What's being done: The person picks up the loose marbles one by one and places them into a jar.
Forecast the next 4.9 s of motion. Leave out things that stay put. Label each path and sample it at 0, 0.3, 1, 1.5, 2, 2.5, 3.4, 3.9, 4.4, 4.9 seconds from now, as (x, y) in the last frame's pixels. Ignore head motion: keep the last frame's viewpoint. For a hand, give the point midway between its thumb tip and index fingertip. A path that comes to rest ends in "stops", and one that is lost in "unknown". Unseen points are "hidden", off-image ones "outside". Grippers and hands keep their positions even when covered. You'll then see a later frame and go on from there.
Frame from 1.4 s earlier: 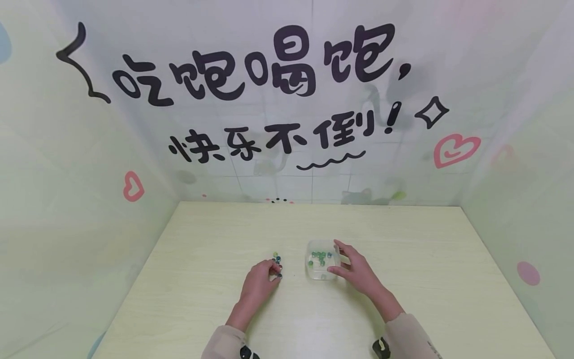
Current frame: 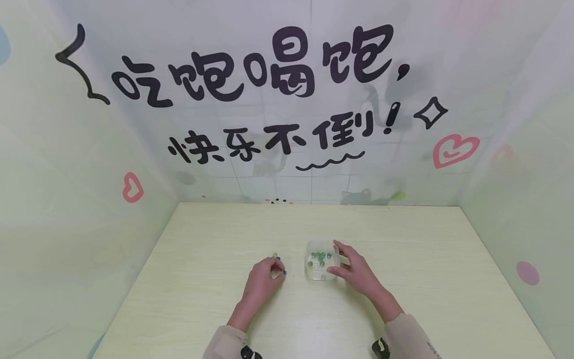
blue-green glass marble: (283, 272) (286, 270) (291, 265) (296, 262) (302, 261) (308, 262) hidden hidden hidden hidden
left hand: (277, 272) (278, 270) (283, 265) (289, 261) (294, 260) (300, 262) (290, 262) (282, 263) (274, 263) (266, 262)

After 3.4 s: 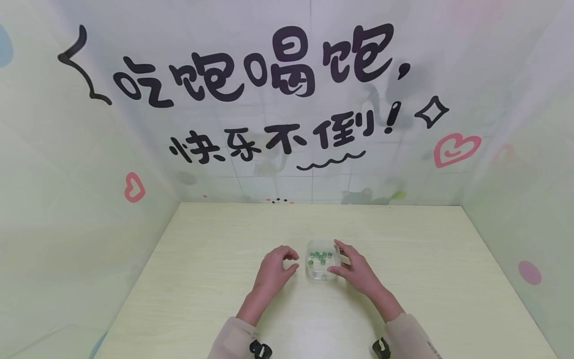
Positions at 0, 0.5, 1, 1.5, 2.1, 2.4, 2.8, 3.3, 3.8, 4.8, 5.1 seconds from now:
left hand: (290, 261) (283, 262) (274, 263) (267, 261) (266, 261) (266, 261) (267, 261) (268, 262) (268, 262) (272, 259) (275, 258)

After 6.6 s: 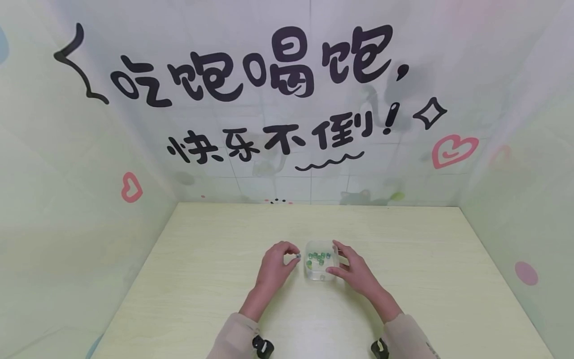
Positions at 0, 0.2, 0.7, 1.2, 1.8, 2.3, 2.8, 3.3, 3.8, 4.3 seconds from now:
blue glass marble: (298, 256) (301, 257) (307, 258) (314, 266) stops
left hand: (291, 255) (295, 256) (300, 258) (297, 258) (289, 258) (282, 258) (274, 256) (267, 256) stops

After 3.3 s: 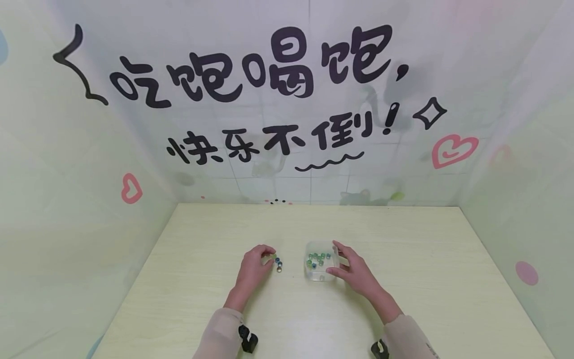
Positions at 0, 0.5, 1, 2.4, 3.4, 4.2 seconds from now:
pale green glass marble: (274, 257) (274, 257) (274, 257) (278, 256) (292, 255) (302, 255)
left hand: (267, 257) (267, 257) (267, 257) (271, 256) (284, 254) (295, 254)

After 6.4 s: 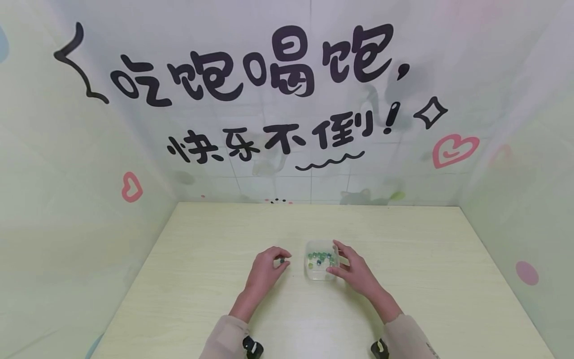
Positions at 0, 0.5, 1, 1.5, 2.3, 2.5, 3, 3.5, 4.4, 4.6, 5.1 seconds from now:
clear amber glass marble: hidden hidden hidden (279, 269) (281, 267) (283, 265) (287, 263) (291, 261) (297, 259) (299, 257) (305, 258)
left hand: (282, 259) (278, 262) (275, 265) (273, 268) (274, 268) (276, 266) (280, 262) (284, 260) (291, 258) (292, 257) (297, 258)

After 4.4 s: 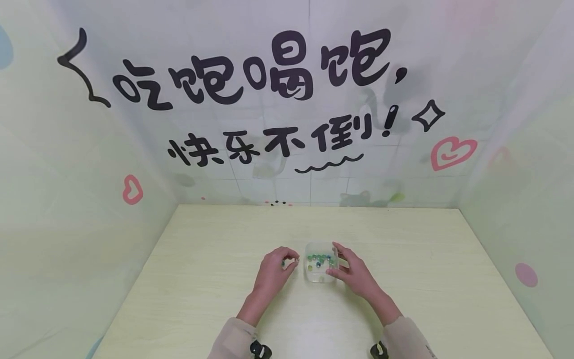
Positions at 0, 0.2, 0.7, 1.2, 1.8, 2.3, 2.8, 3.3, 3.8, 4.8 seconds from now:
clear amber glass marble: (297, 260) (299, 259) (304, 260) (310, 263) (317, 278) stops
left hand: (291, 259) (292, 259) (297, 260) (302, 262) (294, 260) (285, 261) (279, 263) (276, 265) stops

